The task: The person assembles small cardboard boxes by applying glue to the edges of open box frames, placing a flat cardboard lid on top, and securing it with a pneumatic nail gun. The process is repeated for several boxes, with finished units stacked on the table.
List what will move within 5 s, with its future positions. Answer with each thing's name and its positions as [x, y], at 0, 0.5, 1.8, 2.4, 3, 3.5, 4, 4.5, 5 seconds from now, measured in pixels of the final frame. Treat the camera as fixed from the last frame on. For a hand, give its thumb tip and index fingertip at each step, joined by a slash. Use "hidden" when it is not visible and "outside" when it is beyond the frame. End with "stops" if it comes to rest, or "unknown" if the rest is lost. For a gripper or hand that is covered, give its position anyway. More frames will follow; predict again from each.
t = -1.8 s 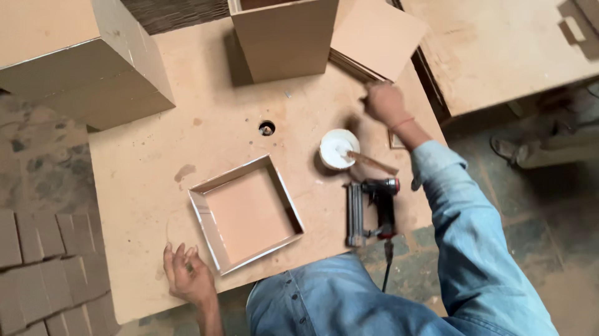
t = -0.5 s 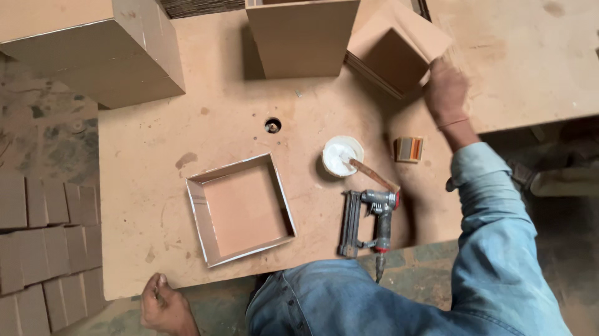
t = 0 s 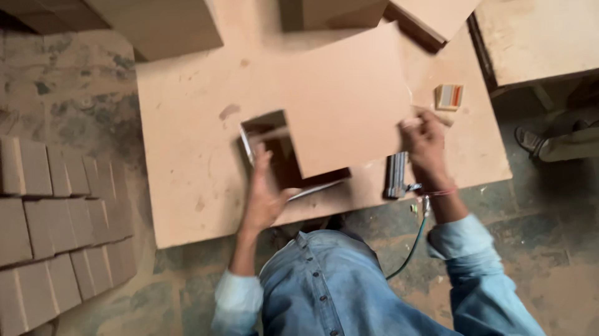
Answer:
flat square cardboard lid: [344, 101] [287, 142] [296, 138] [297, 138] [283, 136] [279, 138] stops
shallow cardboard box with base: [292, 159] [292, 159] [295, 143] [295, 142] [287, 139] stops
red and grey pneumatic nail gun: [404, 175] [404, 175] [404, 175] [416, 144] [383, 176] [365, 177] [337, 185] [327, 185] [300, 191]
left hand: [289, 190]/[259, 153] [288, 193]/[255, 164] [278, 193]/[265, 180] [278, 196]/[266, 183] [277, 187]/[264, 173] [278, 186]/[266, 173] [277, 186]/[266, 173] [279, 185]/[268, 173] [275, 185]/[271, 169]
right hand: [406, 120]/[406, 109] [339, 152]/[345, 136] [354, 167]/[354, 162] [419, 156]/[431, 149] [380, 186]/[387, 189] [361, 190]/[366, 184] [337, 201]/[342, 191] [328, 200]/[334, 191] [302, 209]/[306, 195]

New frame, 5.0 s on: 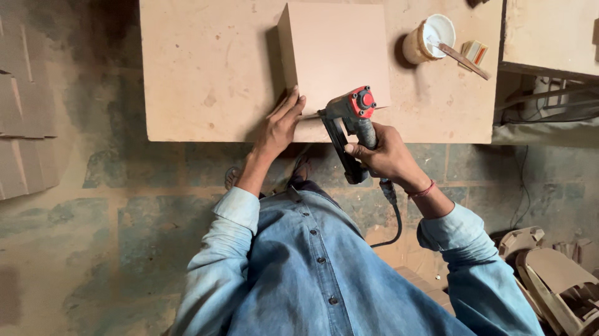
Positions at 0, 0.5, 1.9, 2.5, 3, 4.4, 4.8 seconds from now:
flat square cardboard lid: [339, 58] [343, 53] [331, 69] [335, 65] [338, 64] [341, 63] [324, 78]
shallow cardboard box with base: [333, 65] [337, 61] [328, 76] [330, 72] [332, 71] [334, 69] [320, 84]
red and grey pneumatic nail gun: [353, 128] [366, 131] [408, 147] [374, 139] [360, 138] [362, 141] [403, 141]
left hand: [297, 115]/[303, 96] [305, 110]/[305, 92] [298, 121]/[292, 102] [295, 118]/[296, 103] [294, 117]/[300, 105] [308, 33]/outside [301, 132]/[279, 96]
right hand: [347, 148]/[349, 134] [358, 149]/[363, 141] [395, 158]/[401, 158] [364, 156]/[369, 150] [349, 156]/[356, 146] [353, 148]/[359, 149] [390, 148]/[396, 149]

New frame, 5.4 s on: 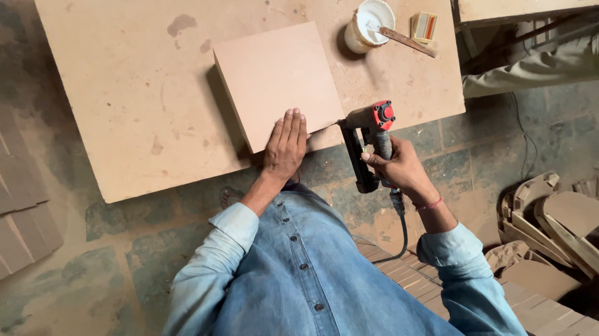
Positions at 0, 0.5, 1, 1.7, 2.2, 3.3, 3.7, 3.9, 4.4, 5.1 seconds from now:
flat square cardboard lid: [279, 86] [278, 85] [277, 83] [273, 84] [271, 84] [274, 75] [275, 74] [278, 72] [278, 71] [286, 72]
shallow cardboard box with base: [277, 93] [277, 92] [276, 90] [272, 91] [270, 91] [272, 82] [272, 82] [275, 80] [274, 80] [283, 80]
red and grey pneumatic nail gun: [371, 140] [371, 139] [371, 138] [370, 138] [366, 138] [342, 136] [329, 136] [313, 138] [309, 141] [329, 142]
left hand: [307, 134]/[301, 116] [305, 131]/[306, 113] [319, 64]/[292, 16] [305, 131]/[298, 114] [305, 131]/[299, 116] [287, 130]/[282, 119] [275, 133]/[270, 118] [260, 138]/[259, 120] [256, 135]/[261, 119] [253, 52]/[244, 21]
right hand: [363, 155]/[374, 157] [363, 154]/[373, 154] [363, 154]/[372, 152] [362, 152]/[373, 153] [359, 153]/[372, 154] [337, 153]/[348, 150] [326, 156]/[331, 144] [310, 160]/[314, 148] [304, 159]/[313, 151] [324, 153]/[332, 153]

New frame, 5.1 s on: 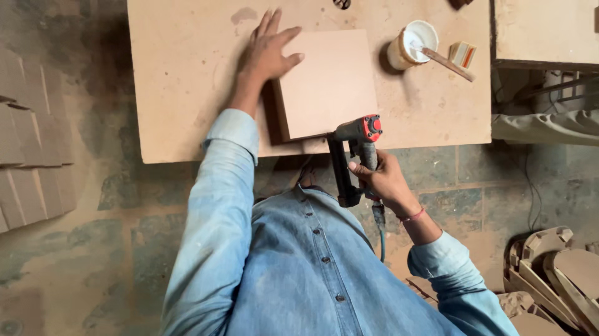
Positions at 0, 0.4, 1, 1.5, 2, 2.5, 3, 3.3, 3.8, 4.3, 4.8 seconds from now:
flat square cardboard lid: [326, 83] [305, 80] [301, 78] [306, 77] [305, 76] [310, 77] [314, 76] [311, 79] [293, 86] [289, 134] outside
shallow cardboard box with base: [321, 90] [301, 88] [297, 85] [303, 85] [302, 84] [307, 84] [311, 84] [307, 86] [290, 93] [288, 143] outside
red and grey pneumatic nail gun: [358, 154] [406, 139] [388, 128] [373, 137] [364, 136] [339, 147] [357, 141] [412, 121] [416, 113] [420, 129] [420, 129]
left hand: [299, 59]/[297, 30] [293, 138]/[277, 111] [321, 126]/[325, 118] [310, 136]/[306, 120] [301, 138]/[297, 116] [291, 140]/[294, 126] [291, 142]/[289, 125] [275, 141]/[262, 126] [276, 120]/[261, 111] [265, 153]/[251, 141] outside
right hand: [351, 163]/[358, 165] [391, 148]/[395, 146] [379, 142]/[386, 143] [367, 154]/[369, 142] [359, 154]/[364, 144] [341, 165]/[342, 153] [356, 157]/[360, 150] [410, 128]/[408, 130] [415, 114]/[421, 112] [335, 134]/[327, 120] outside

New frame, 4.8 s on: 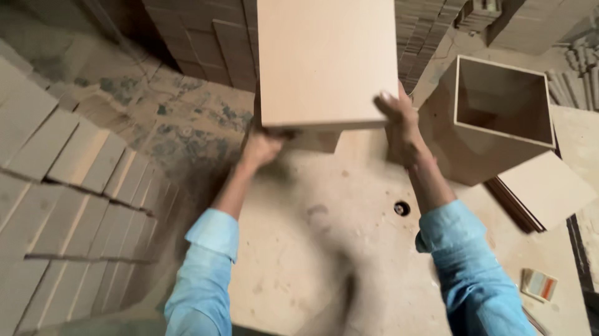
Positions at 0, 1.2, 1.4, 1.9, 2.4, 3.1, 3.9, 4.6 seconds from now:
flat square cardboard lid: [328, 54] [314, 9] [314, 9] [314, 9] [314, 9] [314, 9] [314, 9] hidden
shallow cardboard box with base: [328, 65] [310, 26] [310, 26] [310, 26] [310, 26] [310, 26] [310, 26] hidden
wooden glue stick: [517, 276] [517, 276] [517, 276] [517, 276] [517, 276] [517, 276] [566, 288] [534, 295]
open square cardboard frame: [501, 105] [501, 105] [501, 105] [501, 105] [501, 105] [501, 105] [492, 123] [368, 259]
left hand: [299, 137]/[293, 124] [278, 86]/[263, 68] [276, 100]/[253, 70] [281, 103]/[269, 94] [279, 108]/[264, 93] [380, 209]/[387, 186] [444, 184]/[456, 178] [338, 298]/[349, 293]
right hand: [387, 102]/[384, 77] [379, 61]/[384, 51] [376, 106]/[388, 86] [337, 113]/[345, 117] [371, 126]/[375, 117] [486, 204]/[520, 193] [491, 265]/[496, 249] [497, 287]/[493, 287]

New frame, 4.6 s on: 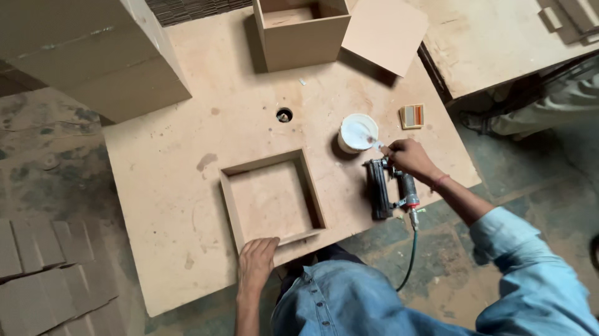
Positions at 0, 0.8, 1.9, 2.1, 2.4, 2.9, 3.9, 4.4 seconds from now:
wooden glue stick: [391, 153] [366, 166] [352, 220] [340, 224] [340, 218] [325, 246] [302, 265] [319, 253]
open square cardboard frame: [271, 203] [273, 198] [278, 193] [273, 194] [275, 189] [274, 187] [268, 195] [272, 202]
left hand: [269, 249]/[275, 239] [259, 254]/[259, 237] [287, 237]/[274, 238] [267, 240]/[261, 234] [228, 221]/[223, 205] [267, 226]/[258, 194] [248, 236]/[241, 202] [262, 246]/[254, 235]
right hand: [388, 155]/[386, 157] [367, 168]/[359, 162] [355, 223]/[350, 210] [348, 238]/[341, 221] [344, 231]/[341, 216] [328, 253]/[326, 241] [318, 273]/[303, 256] [328, 267]/[316, 248]

